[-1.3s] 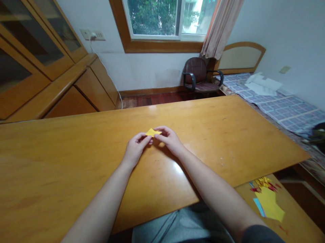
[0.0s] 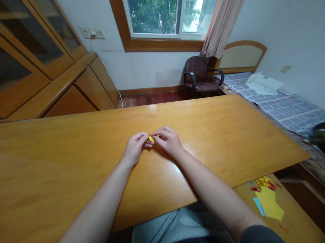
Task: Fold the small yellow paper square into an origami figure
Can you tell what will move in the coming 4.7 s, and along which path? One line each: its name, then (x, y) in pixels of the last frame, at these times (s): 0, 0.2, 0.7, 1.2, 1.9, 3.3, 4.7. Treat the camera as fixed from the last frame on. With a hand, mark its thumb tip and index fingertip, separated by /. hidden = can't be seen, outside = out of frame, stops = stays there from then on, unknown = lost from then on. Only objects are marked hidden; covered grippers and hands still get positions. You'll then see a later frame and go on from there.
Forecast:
small folded yellow paper: (151, 138) (151, 139) (150, 139) (151, 139) (152, 136) (156, 133) (156, 132)
right hand: (155, 137)/(152, 137) (154, 137)/(152, 137) (154, 138)/(151, 139) (154, 139)/(150, 139) (153, 138)/(153, 136) (158, 133)/(158, 127) (156, 135)/(157, 127)

